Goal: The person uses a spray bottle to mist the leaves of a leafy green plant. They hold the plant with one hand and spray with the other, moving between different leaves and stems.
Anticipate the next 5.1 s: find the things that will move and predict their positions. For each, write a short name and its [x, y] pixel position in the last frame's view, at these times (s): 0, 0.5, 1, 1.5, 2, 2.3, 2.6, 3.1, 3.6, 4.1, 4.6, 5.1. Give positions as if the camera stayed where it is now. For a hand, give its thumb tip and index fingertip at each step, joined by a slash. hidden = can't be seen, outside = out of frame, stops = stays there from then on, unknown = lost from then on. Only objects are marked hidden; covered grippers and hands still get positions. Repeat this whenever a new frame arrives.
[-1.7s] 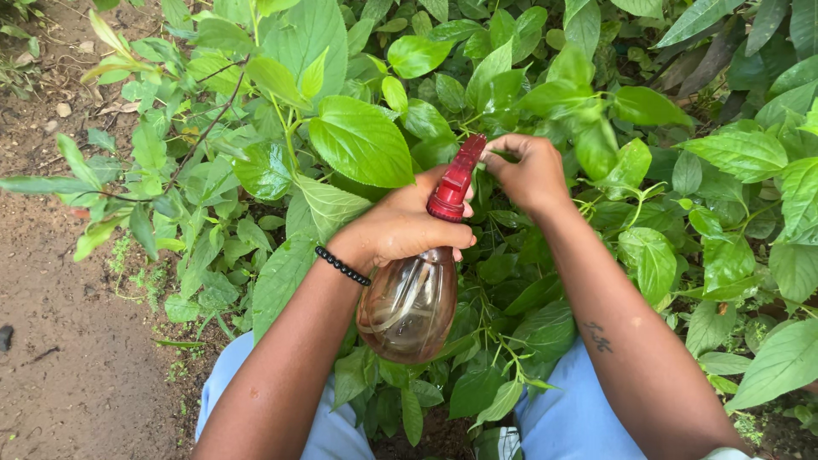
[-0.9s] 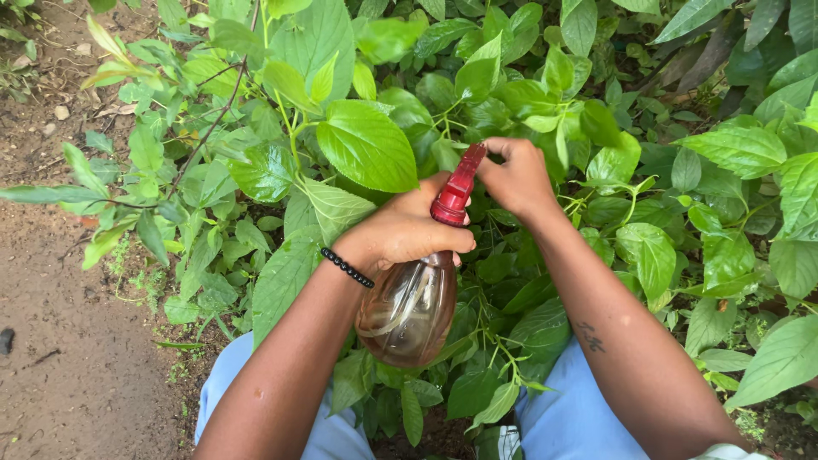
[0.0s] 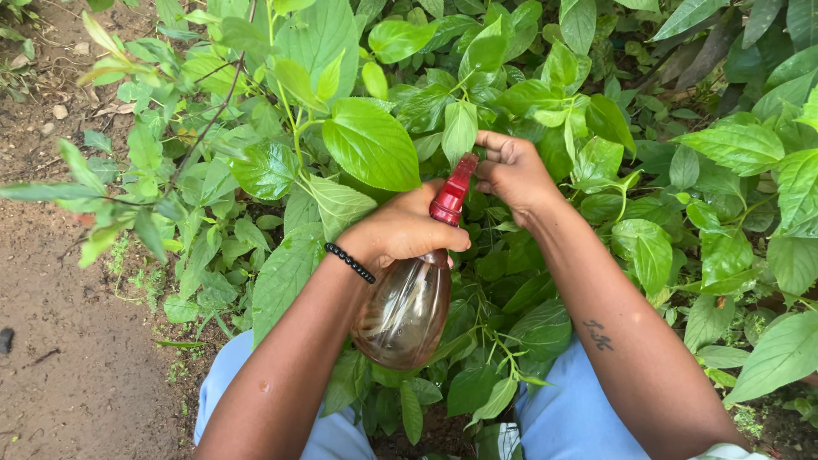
clear spray bottle with red trigger head: [413, 284] [412, 280] [410, 286] [407, 287] [409, 287] [414, 278] [418, 277] [422, 279] [417, 267] [420, 278] [419, 290] [419, 288]
left hand: [465, 244]/[462, 200] [464, 244]/[463, 203] [466, 261]/[473, 212] [463, 261]/[469, 212] [466, 255]/[469, 203] [463, 232]/[459, 176] [466, 236]/[468, 192] [468, 235]/[465, 191] [460, 221]/[450, 174] [468, 239]/[467, 184] [471, 255]/[466, 212] [469, 253]/[466, 208]
right hand: [472, 170]/[458, 140] [478, 169]/[462, 140] [480, 165]/[464, 136] [488, 140]/[519, 99] [473, 135]/[467, 120] [473, 138]/[466, 121] [472, 137]/[465, 121] [473, 136]/[468, 118] [528, 109]/[499, 101] [478, 161]/[475, 150] [476, 149]/[463, 145] [483, 155]/[476, 118]

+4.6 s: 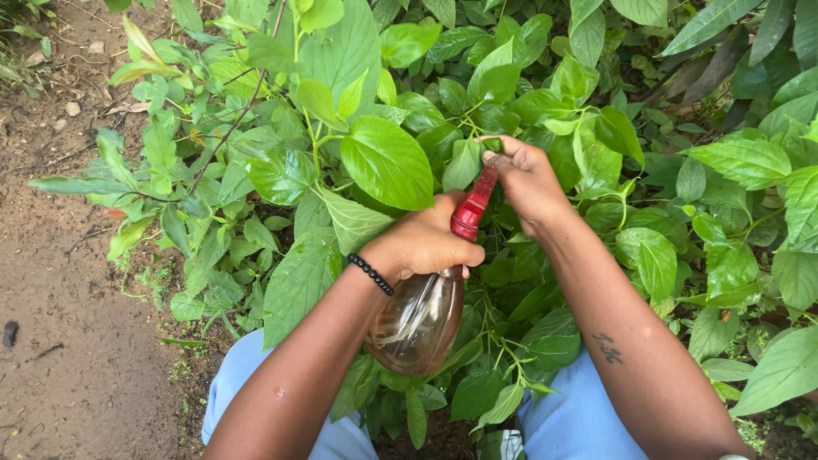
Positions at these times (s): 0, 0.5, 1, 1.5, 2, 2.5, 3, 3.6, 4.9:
clear spray bottle with red trigger head: [427, 294] [427, 292] [424, 286] [419, 279] [420, 279] [428, 281] [430, 283] [431, 287] [432, 274]
left hand: [479, 261]/[474, 218] [477, 259]/[474, 214] [469, 247]/[465, 200] [463, 239]/[454, 188] [467, 241]/[452, 177] [474, 242]/[467, 192] [476, 249]/[469, 201] [480, 254]/[468, 186] [478, 232]/[464, 173]
right hand: [485, 156]/[472, 151] [492, 162]/[486, 126] [485, 166]/[486, 146] [471, 190]/[465, 162] [504, 138]/[486, 143] [487, 149]/[471, 135] [482, 151]/[470, 136] [482, 148]/[469, 136] [496, 136]/[488, 123]

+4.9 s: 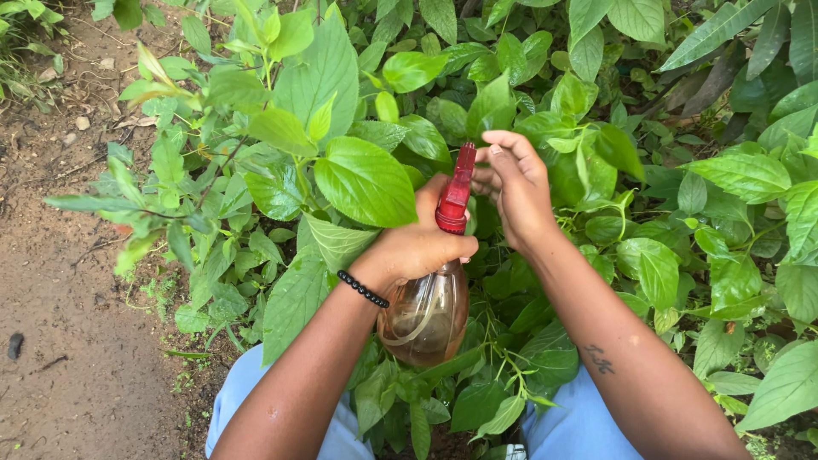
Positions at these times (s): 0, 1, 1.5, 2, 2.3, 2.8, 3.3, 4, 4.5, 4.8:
left hand: [475, 243]/[462, 186] [471, 249]/[463, 202] [467, 249]/[455, 199] [476, 261]/[471, 212] [473, 258]/[468, 214] [466, 245]/[455, 207] [467, 244]/[454, 201] [469, 245]/[451, 193] [468, 241]/[431, 175] [463, 245]/[436, 182]
right hand: [493, 149]/[485, 136] [479, 160]/[482, 152] [480, 159]/[476, 147] [476, 164]/[473, 141] [475, 167]/[472, 139] [478, 156]/[477, 139] [482, 154]/[480, 137] [486, 151]/[486, 127] [461, 180]/[455, 144] [450, 178]/[438, 160]

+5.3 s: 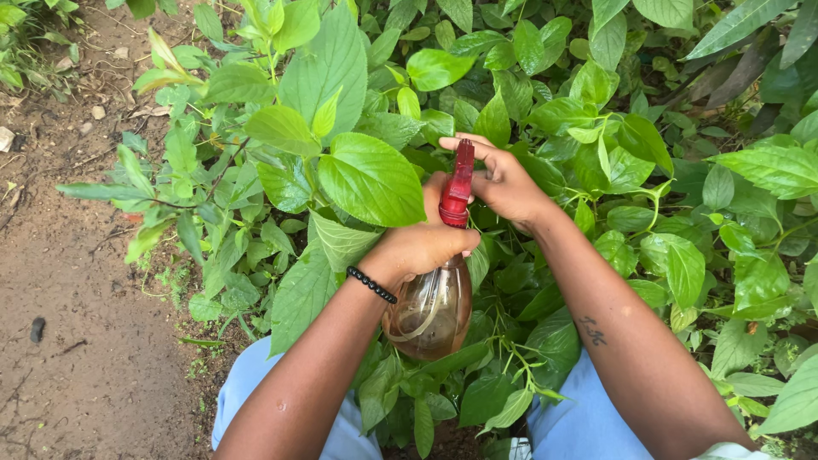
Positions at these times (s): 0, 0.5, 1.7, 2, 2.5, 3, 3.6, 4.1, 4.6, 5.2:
clear spray bottle with red trigger head: [433, 277] [433, 278] [435, 282] [435, 282] [432, 283] [432, 279] [427, 269] [428, 273] [431, 281] [440, 254]
left hand: [473, 240]/[457, 190] [473, 242]/[459, 201] [484, 242]/[467, 160] [478, 246]/[464, 196] [473, 247]/[459, 195] [474, 239]/[459, 200] [462, 226]/[441, 190] [464, 232]/[444, 192] [470, 245]/[455, 196] [473, 227]/[452, 154]
right hand: [463, 184]/[443, 144] [478, 152]/[480, 145] [468, 160]/[459, 125] [488, 141]/[505, 133] [474, 154]/[477, 122] [475, 154]/[477, 122] [475, 152]/[474, 127] [475, 153]/[475, 125] [474, 156]/[472, 127] [480, 161]/[489, 111]

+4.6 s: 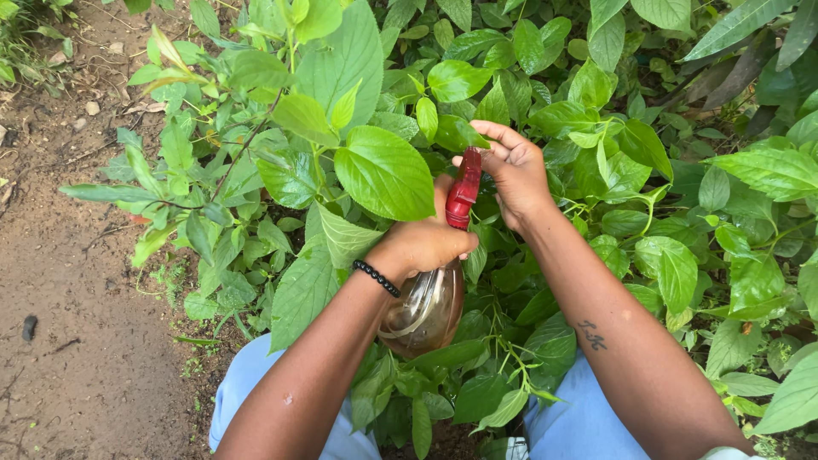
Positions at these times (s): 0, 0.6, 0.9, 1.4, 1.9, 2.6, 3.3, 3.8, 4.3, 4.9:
clear spray bottle with red trigger head: [431, 279] [440, 251] [446, 222] [496, 248] [533, 240] [498, 275] [484, 300] stops
left hand: [470, 243]/[455, 194] [473, 224]/[453, 151] [472, 202]/[443, 116] [528, 235]/[495, 128] [455, 189]/[457, 166] [451, 176]/[466, 151] [448, 184]/[463, 138] [448, 185]/[459, 140] [450, 181]/[462, 143] [450, 191]/[458, 140]
right hand: [474, 154]/[473, 125] [480, 158]/[490, 109] [518, 228]/[492, 121] [469, 251]/[502, 140] [530, 207]/[571, 137] [473, 264]/[477, 192] [456, 286]/[451, 224] [458, 282]/[456, 225] stops

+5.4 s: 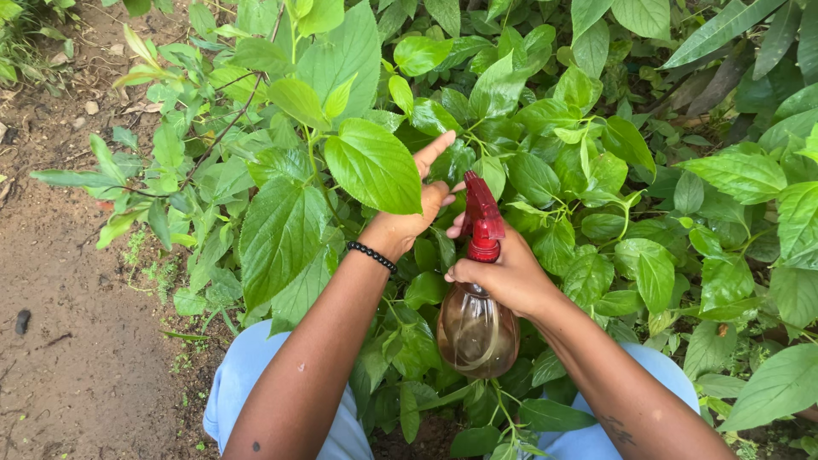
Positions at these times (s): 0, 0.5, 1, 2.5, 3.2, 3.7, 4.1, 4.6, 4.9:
clear spray bottle with red trigger head: [479, 295] [512, 285] [528, 263] [487, 278] [482, 285] [484, 280] [485, 277] [505, 264] [506, 264]
left hand: [442, 189]/[451, 134] [440, 185]/[475, 127] [491, 220]/[483, 148] [445, 146]/[437, 152] [436, 140]/[434, 145] [433, 139]/[432, 142] [433, 139]/[431, 141] [456, 175]/[455, 167] [461, 203]/[449, 191]
right hand: [456, 271]/[455, 225] [503, 280]/[512, 168] [519, 250]/[523, 177] [466, 263]/[466, 199] [457, 271]/[454, 208] [460, 261]/[460, 203] [464, 262]/[468, 200] [492, 245]/[500, 184] [494, 246]/[504, 182]

